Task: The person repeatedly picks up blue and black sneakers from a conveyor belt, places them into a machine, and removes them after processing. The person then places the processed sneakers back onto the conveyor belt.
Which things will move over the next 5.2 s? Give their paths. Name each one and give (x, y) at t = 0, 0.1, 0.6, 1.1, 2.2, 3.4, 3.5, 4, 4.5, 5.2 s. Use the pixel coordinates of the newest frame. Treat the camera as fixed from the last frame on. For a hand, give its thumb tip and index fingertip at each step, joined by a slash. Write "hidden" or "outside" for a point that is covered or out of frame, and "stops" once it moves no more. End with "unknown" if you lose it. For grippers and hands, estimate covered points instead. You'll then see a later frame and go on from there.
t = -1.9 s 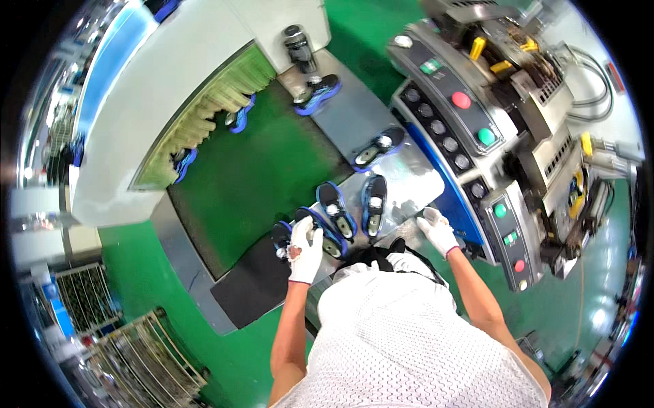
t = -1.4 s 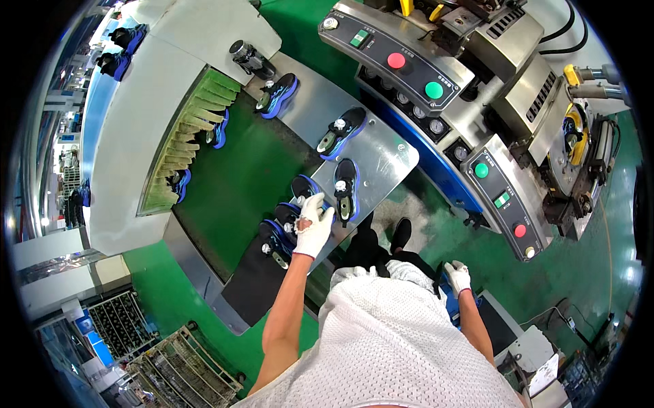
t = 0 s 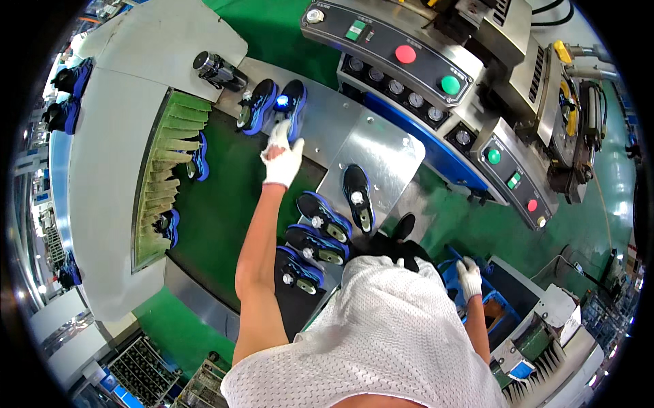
black and blue sneaker: (318, 245) (318, 245) (318, 245) (318, 245) (318, 245) (306, 236) (305, 233) (280, 177) (319, 107) (314, 113)
left hand: (300, 141)/(286, 122) (309, 168)/(302, 151) (333, 228)/(325, 211) (378, 210)/(353, 186) (344, 274)/(326, 267) (327, 245)/(300, 246) (327, 243)/(300, 245) (292, 203)/(267, 190) (320, 130)/(299, 112) (322, 231)/(309, 217)
right hand: (458, 263)/(463, 260) (457, 254)/(463, 249) (443, 240)/(449, 232) (451, 259)/(455, 255) (455, 253)/(455, 251) (446, 242)/(449, 239) (446, 246)/(447, 247) (456, 254)/(456, 254) (460, 269)/(461, 268) (453, 231)/(451, 236)

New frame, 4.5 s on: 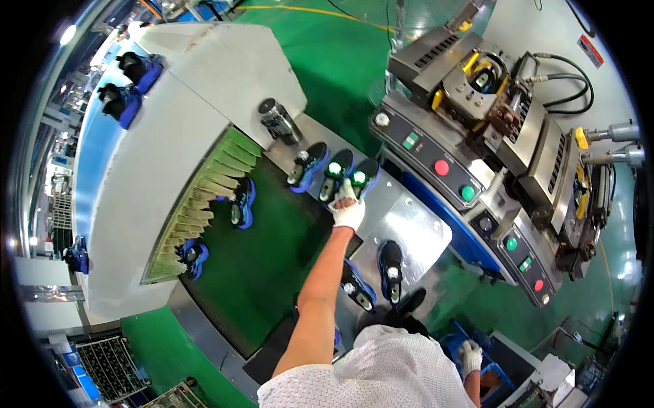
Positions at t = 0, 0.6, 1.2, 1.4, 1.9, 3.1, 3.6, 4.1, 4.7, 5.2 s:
black and blue sneaker: (357, 285) (357, 285) (354, 283) (357, 281) (375, 275) (327, 296) stops
black and blue sneaker: (390, 271) (390, 271) (390, 271) (390, 271) (390, 271) (366, 274) (357, 281) hidden hidden hidden
black and blue sneaker: (194, 259) (194, 259) (194, 259) (194, 259) (194, 259) (194, 259) (204, 258) (358, 244) (575, 291) (582, 299)
black and blue sneaker: hidden hidden hidden hidden hidden hidden hidden hidden (592, 203) (566, 186)
left hand: (358, 201)/(341, 180) (345, 295)/(335, 281) (347, 291)/(342, 273) (344, 286)/(346, 271) (377, 282)/(373, 267) (269, 281)/(255, 277) (200, 265)/(197, 266) (368, 262)/(366, 250) (579, 211)/(578, 187) (566, 181)/(559, 168)
right hand: (465, 340)/(465, 340) (462, 306)/(460, 310) (458, 334)/(456, 335) (455, 342)/(453, 343) (456, 325)/(452, 328) (365, 282)/(380, 263) (356, 294)/(371, 270) (370, 284)/(383, 246) (558, 304)/(552, 287) (564, 313)/(560, 305)

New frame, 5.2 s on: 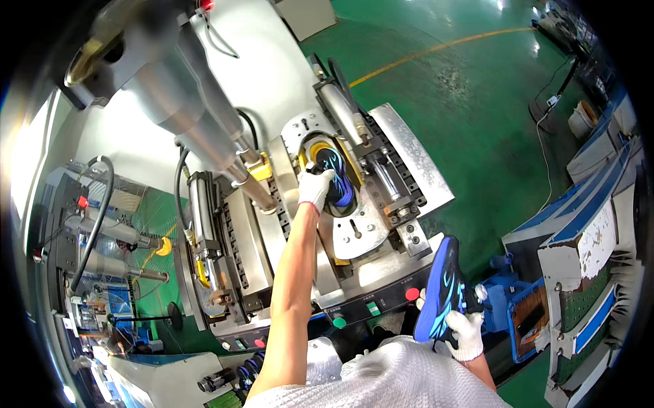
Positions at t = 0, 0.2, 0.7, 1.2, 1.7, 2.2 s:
black and blue sneaker: hidden hidden hidden (334, 407) (338, 403) (324, 374)
black and blue sneaker: (445, 291) (421, 259) (339, 171) (292, 224) hidden hidden
black and blue sneaker: (333, 176) (323, 208) (311, 386) (324, 383) (323, 382) (319, 376)
left hand: (330, 172)/(316, 173) (314, 218)/(306, 202) (313, 395)/(297, 391) (333, 378)/(334, 387) outside (331, 388)/(329, 388)
right hand: (446, 315)/(441, 302) (427, 282)/(428, 269) (334, 176)/(349, 169) (316, 269)/(306, 236) (340, 379)/(323, 350) (325, 384)/(339, 371)

